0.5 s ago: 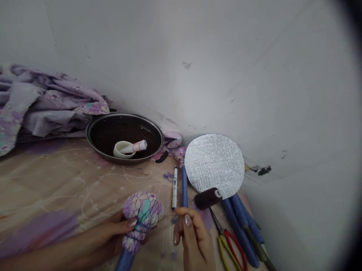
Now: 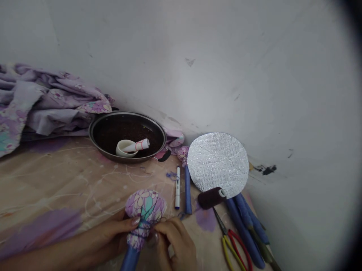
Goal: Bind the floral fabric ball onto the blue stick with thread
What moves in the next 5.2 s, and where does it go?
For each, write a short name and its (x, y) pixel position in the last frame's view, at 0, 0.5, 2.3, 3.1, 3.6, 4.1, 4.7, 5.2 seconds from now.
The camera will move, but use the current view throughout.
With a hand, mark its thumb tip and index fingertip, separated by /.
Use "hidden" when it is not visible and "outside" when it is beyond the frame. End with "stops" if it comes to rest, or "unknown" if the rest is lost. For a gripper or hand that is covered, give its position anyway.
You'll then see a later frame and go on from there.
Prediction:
thin dark thread: (153, 227) (151, 230) (152, 230) (152, 234) stops
right hand: (158, 234)/(147, 238) (159, 236)/(146, 239) (158, 242)/(146, 242) (160, 246)/(149, 245) (158, 243)/(147, 244) (157, 241)/(147, 245) (157, 238)/(145, 246) (155, 236)/(146, 245)

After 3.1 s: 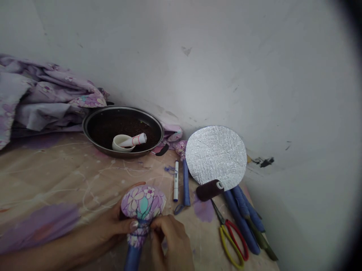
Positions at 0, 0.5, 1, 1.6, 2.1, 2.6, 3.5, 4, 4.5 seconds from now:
thin dark thread: (150, 225) (148, 224) (148, 223) (149, 224) (149, 224) (149, 224) (153, 222) (154, 224) (148, 217)
left hand: (138, 222)/(149, 189) (140, 220)/(134, 220) (144, 218)/(151, 203) (143, 217)/(148, 207) (143, 219)/(147, 207) (143, 219)/(148, 209) (145, 220)/(151, 208) (142, 217)/(151, 196) (143, 220)/(155, 192)
right hand: (159, 236)/(147, 236) (157, 233)/(145, 234) (156, 231)/(145, 235) (155, 228)/(144, 236) (154, 226)/(145, 236) (154, 225)/(145, 234) (158, 222)/(149, 235) (162, 225)/(152, 229) (157, 216)/(145, 226)

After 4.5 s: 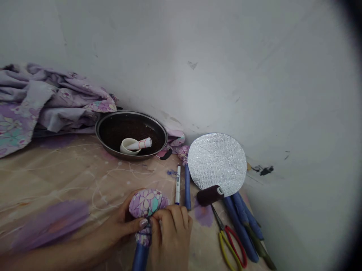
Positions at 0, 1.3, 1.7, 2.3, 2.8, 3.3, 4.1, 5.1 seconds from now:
thin dark thread: (152, 218) hidden (192, 222) (151, 223) (157, 214) (156, 223) (152, 221) (152, 221)
left hand: (149, 219)/(158, 195) (147, 220)/(152, 198) (142, 219)/(150, 210) (142, 214)/(151, 195) (144, 215)/(153, 198) (140, 217)/(149, 206) (143, 214)/(151, 204) (144, 218)/(152, 202)

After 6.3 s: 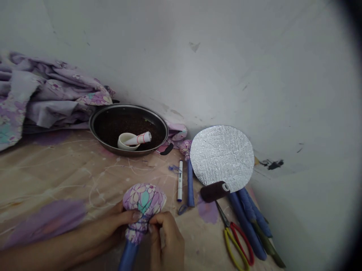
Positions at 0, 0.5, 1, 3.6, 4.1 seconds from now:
thin dark thread: (149, 223) (148, 223) (151, 221) (153, 221) (154, 215)
left hand: (140, 216)/(143, 211) (145, 219)/(145, 211) (143, 217)/(144, 210) (145, 220)/(151, 195) (147, 215)/(151, 194)
right hand: (155, 227)/(145, 230) (152, 226)/(144, 229) (152, 222)/(144, 227) (159, 220)/(148, 227) (159, 215)/(151, 221)

